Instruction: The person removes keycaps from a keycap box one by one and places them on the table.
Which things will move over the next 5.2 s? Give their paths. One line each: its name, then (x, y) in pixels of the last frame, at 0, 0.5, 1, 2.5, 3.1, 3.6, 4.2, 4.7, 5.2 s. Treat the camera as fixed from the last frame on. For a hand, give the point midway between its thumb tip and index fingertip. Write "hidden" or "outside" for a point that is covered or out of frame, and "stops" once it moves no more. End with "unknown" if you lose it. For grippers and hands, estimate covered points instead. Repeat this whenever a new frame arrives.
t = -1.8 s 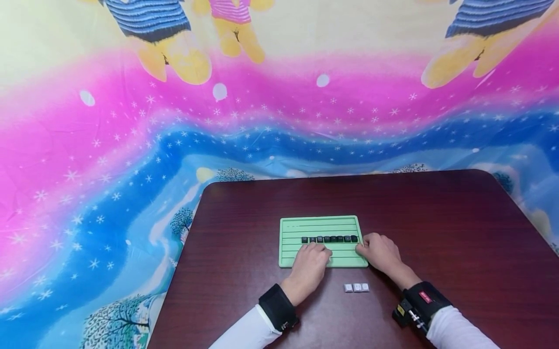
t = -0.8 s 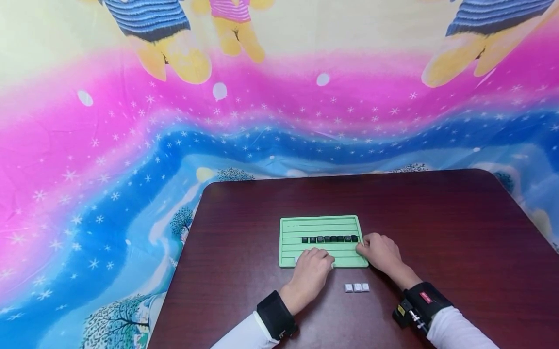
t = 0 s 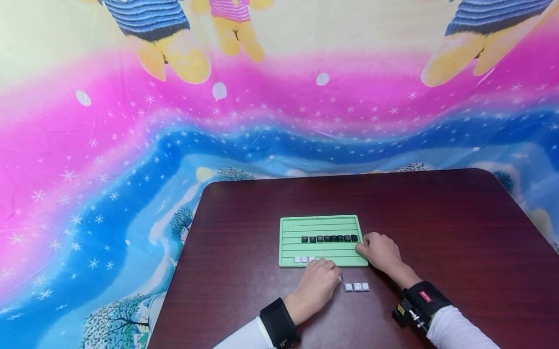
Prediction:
left hand: (343, 277) (345, 285) (347, 287) (345, 281) (338, 273) (333, 267) (328, 263) (322, 260) (320, 260)

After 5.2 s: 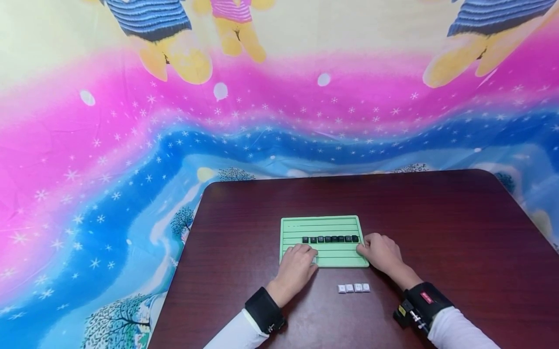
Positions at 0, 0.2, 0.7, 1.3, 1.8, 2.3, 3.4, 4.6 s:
white keycap: hidden hidden hidden hidden hidden hidden (326, 268) (333, 283)
left hand: (321, 260) (320, 261) (318, 263) (317, 263) (317, 262) (320, 260) (329, 269) (336, 284)

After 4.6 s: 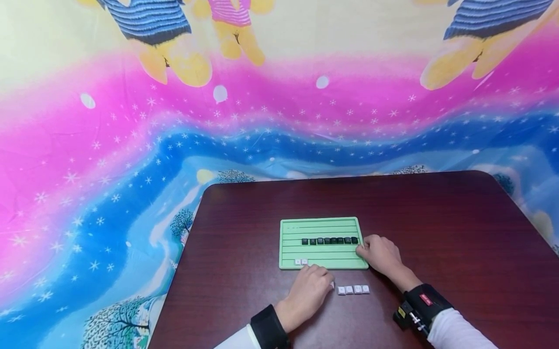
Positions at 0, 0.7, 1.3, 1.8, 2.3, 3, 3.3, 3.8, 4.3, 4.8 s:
left hand: (336, 285) (338, 292) (338, 292) (339, 294) (339, 290) (334, 281) (332, 277) (326, 273) (324, 271) (320, 267)

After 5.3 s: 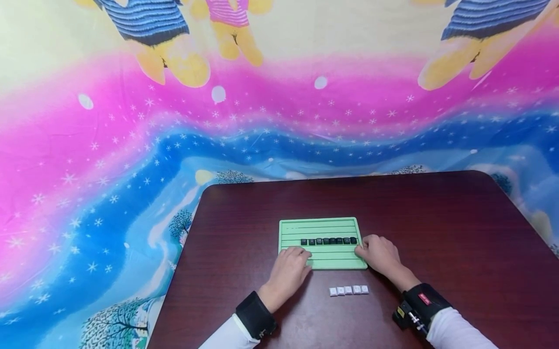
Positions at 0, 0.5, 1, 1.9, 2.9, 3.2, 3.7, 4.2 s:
left hand: (314, 262) (312, 261) (311, 262) (309, 264) (309, 263) (312, 264) (317, 267) (321, 273)

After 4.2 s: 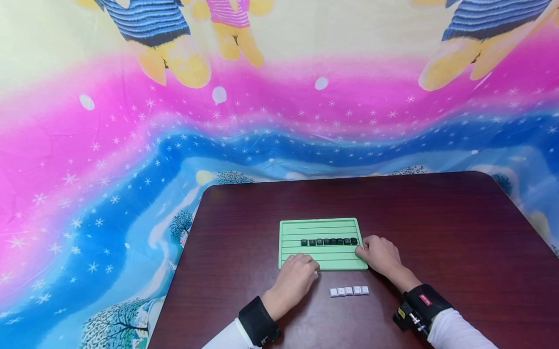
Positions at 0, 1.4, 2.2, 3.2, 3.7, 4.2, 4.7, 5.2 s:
white keycap: (316, 272) (326, 290) stops
left hand: (321, 273) (331, 293) (332, 296) (331, 291) (329, 289) (326, 285) (323, 280) (318, 273)

